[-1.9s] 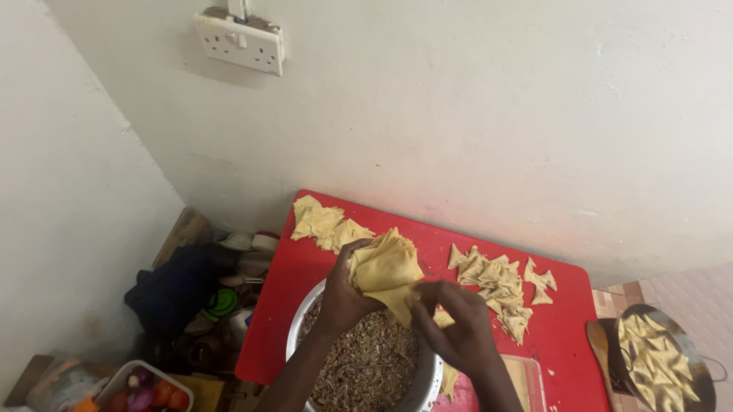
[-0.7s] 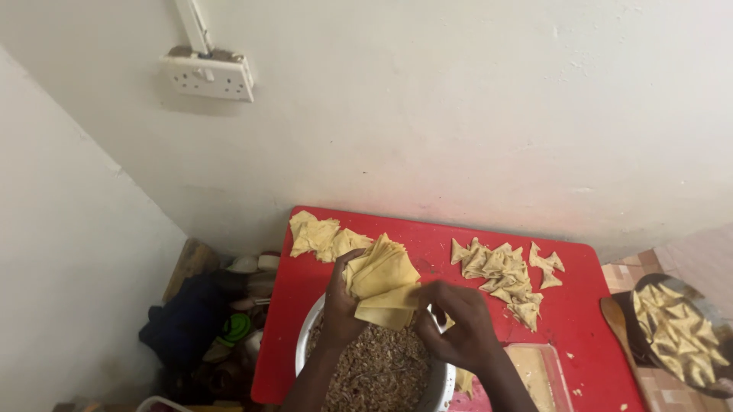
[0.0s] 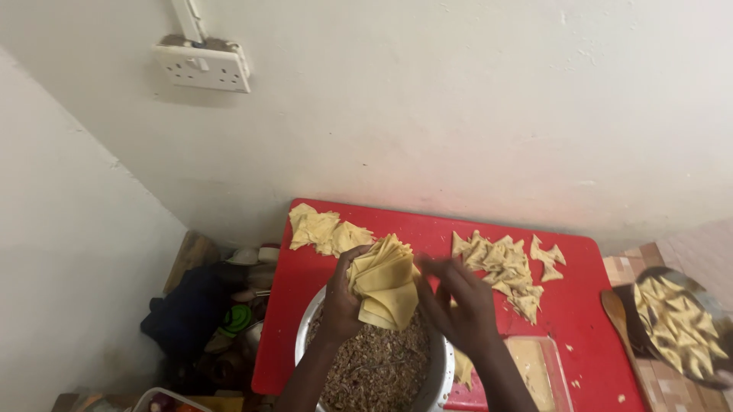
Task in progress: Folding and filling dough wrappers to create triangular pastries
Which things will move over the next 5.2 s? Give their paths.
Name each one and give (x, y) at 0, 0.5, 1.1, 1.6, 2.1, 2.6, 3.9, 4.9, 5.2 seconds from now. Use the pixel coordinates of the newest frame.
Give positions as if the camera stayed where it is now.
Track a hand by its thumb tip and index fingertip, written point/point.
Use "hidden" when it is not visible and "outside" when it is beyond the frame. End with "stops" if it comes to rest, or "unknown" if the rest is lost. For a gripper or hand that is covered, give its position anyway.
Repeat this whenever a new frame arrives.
stack of yellow dough wrappers: (384, 282) (380, 277) (379, 279) (384, 282) (384, 284) (381, 287) (384, 300) (382, 300) (374, 294)
left hand: (393, 295)/(369, 249) (381, 288)/(364, 246) (386, 291)/(363, 246) (392, 297)/(372, 248) (388, 295)/(370, 251) (384, 293)/(368, 252) (386, 305)/(371, 263) (382, 305)/(373, 264) (378, 304)/(361, 255)
right hand: (418, 278)/(416, 267) (408, 282)/(405, 266) (412, 264)/(409, 257) (416, 269)/(416, 264) (412, 270)/(409, 264) (412, 272)/(403, 257) (421, 295)/(421, 291) (410, 281)/(413, 284) (411, 300)/(407, 291)

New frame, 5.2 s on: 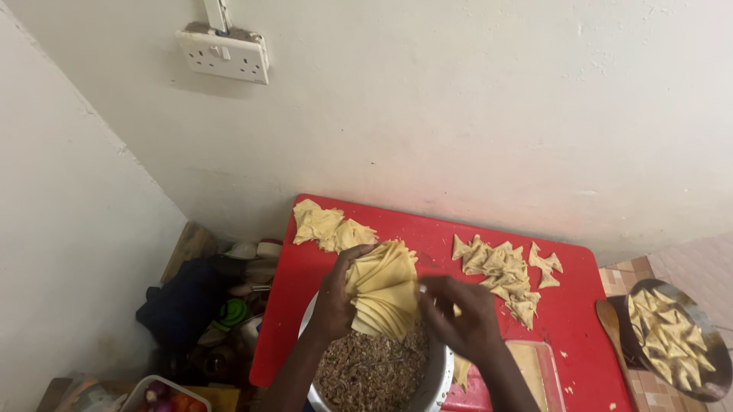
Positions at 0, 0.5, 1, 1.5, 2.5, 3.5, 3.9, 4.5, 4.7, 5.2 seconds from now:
stack of yellow dough wrappers: (384, 288) (382, 284) (384, 278) (383, 280) (385, 287) (385, 291) (385, 292) (386, 298) (389, 303) (383, 297)
left hand: (387, 299)/(371, 250) (385, 290)/(368, 245) (385, 287)/(369, 241) (385, 285)/(371, 242) (385, 290)/(371, 245) (384, 298)/(368, 245) (379, 296)/(368, 247) (379, 298)/(372, 250) (379, 295)/(376, 255) (345, 296)/(369, 247)
right hand: (421, 295)/(418, 286) (416, 294)/(415, 295) (419, 294)/(421, 285) (419, 294)/(417, 293) (420, 269)/(424, 271) (415, 278)/(418, 280) (419, 278)/(422, 259) (422, 287)/(419, 262) (421, 286)/(423, 286) (415, 285)/(413, 274)

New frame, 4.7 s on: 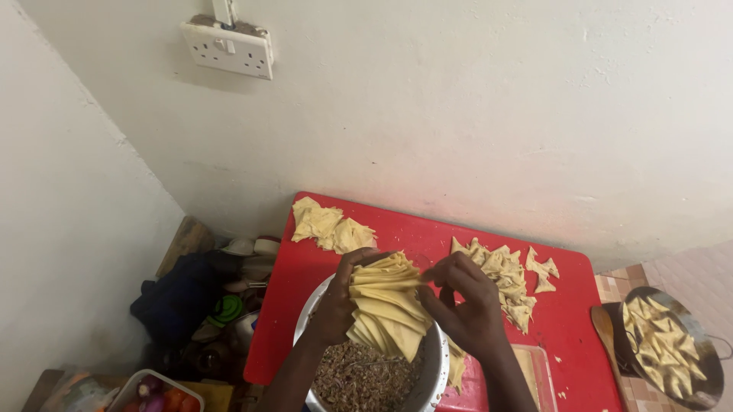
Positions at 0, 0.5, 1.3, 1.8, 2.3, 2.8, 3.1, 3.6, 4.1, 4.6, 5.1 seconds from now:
stack of yellow dough wrappers: (387, 302) (381, 296) (382, 289) (381, 291) (378, 294) (378, 297) (377, 294) (378, 296) (377, 295) (376, 294) (375, 287)
left hand: (378, 294)/(376, 254) (344, 294)/(369, 246) (375, 286)/(368, 240) (380, 285)/(372, 244) (370, 277)/(367, 243) (375, 286)/(367, 250) (374, 283)/(366, 246) (378, 290)/(368, 246) (373, 285)/(368, 245) (373, 282)/(367, 245) (379, 276)/(369, 240)
right hand: (420, 286)/(422, 286) (414, 285)/(413, 274) (417, 275)/(416, 277) (409, 274)/(412, 272) (410, 277)/(409, 271) (406, 286)/(408, 287) (413, 282)/(408, 273) (407, 294)/(405, 296) (412, 272)/(417, 279) (412, 278)/(403, 275) (409, 282)/(404, 287)

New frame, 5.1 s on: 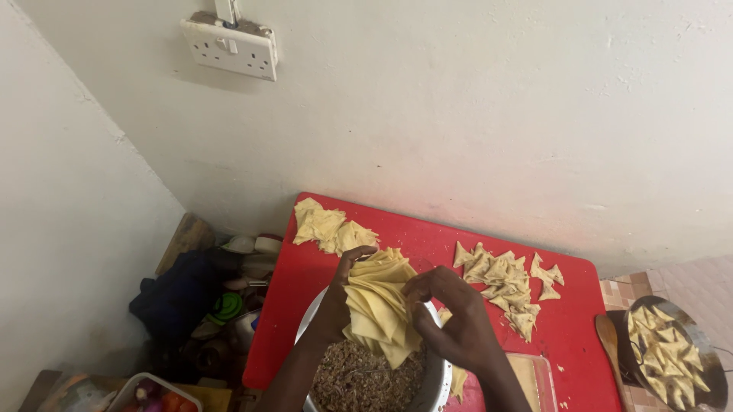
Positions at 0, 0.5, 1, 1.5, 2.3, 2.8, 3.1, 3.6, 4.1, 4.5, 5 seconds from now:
stack of yellow dough wrappers: (380, 304) (389, 295) (435, 307) (436, 294) (409, 299) (409, 303) (411, 305) (409, 308) (418, 310) (433, 305) (422, 299)
bunch of loose dough wrappers: hidden hidden hidden (496, 334) (433, 300) (436, 313) (436, 307) (445, 308) stops
left hand: (384, 291)/(374, 251) (383, 281)/(381, 273) (430, 311)/(428, 278) (438, 290)/(432, 284) (409, 287)/(395, 277) (408, 294)/(396, 280) (411, 295)/(402, 280) (408, 298)/(399, 287) (416, 301)/(408, 288) (433, 310)/(421, 283) (421, 311)/(402, 270)
right hand: (416, 303)/(411, 308) (396, 337)/(408, 275) (450, 338)/(453, 298) (505, 351)/(505, 321) (436, 310)/(436, 307) (466, 318)/(469, 308) (431, 316)/(425, 294) (475, 331)/(458, 322) (459, 356)/(442, 323) (488, 297)/(488, 285) (450, 289)/(451, 269)

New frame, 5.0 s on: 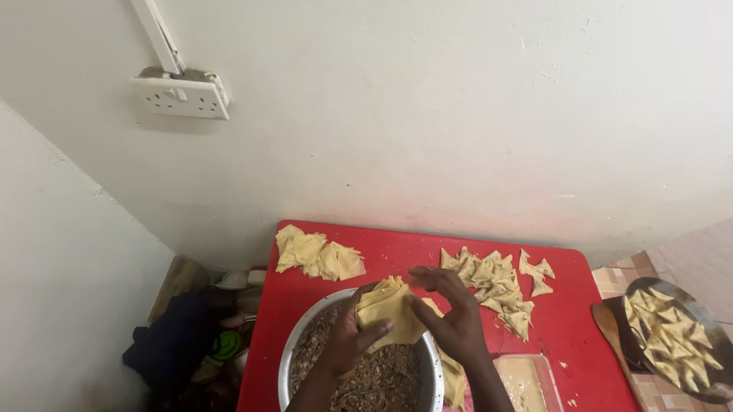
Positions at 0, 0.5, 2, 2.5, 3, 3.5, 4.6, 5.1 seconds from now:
stack of yellow dough wrappers: (388, 311) (366, 312) (359, 315) (359, 309) (360, 329) (363, 331) (359, 325) (358, 319)
left hand: (390, 324)/(372, 285) (373, 331)/(367, 283) (368, 334)/(359, 279) (363, 327)/(352, 276) (370, 344)/(358, 285) (371, 357)/(359, 287) (363, 338)/(351, 282) (359, 330)/(349, 276)
right hand: (410, 297)/(409, 277) (389, 299)/(389, 280) (377, 306)/(382, 308) (379, 322)/(382, 326) (381, 305)/(384, 309) (387, 305)/(390, 305) (383, 303)/(381, 284) (376, 324)/(375, 318)

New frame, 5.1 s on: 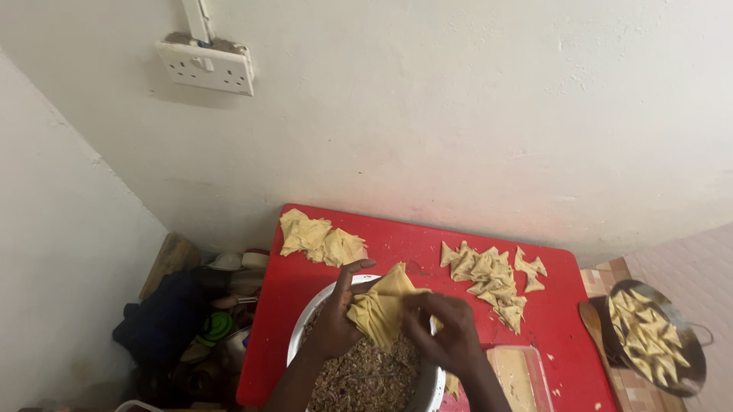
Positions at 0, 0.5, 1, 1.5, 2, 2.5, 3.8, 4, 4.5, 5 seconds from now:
stack of yellow dough wrappers: (381, 306) (387, 317) (392, 322) (387, 323) (385, 322) (388, 323) (475, 345) (462, 330) (446, 336) hidden
left hand: (380, 317)/(372, 264) (390, 329)/(387, 274) (391, 336)/(384, 273) (382, 336)/(381, 280) (384, 329)/(378, 283) (385, 330)/(379, 277) (438, 324)/(430, 294) (410, 322)/(403, 306) (338, 341)/(334, 338) (274, 362)/(274, 360)
right hand: (402, 312)/(401, 306) (409, 288)/(409, 288) (416, 292)/(417, 293) (418, 302)/(415, 286) (416, 319)/(411, 318) (413, 331)/(423, 340) (485, 345)/(483, 346) (465, 347)/(464, 353) (462, 334)/(465, 337) (348, 256)/(350, 223)

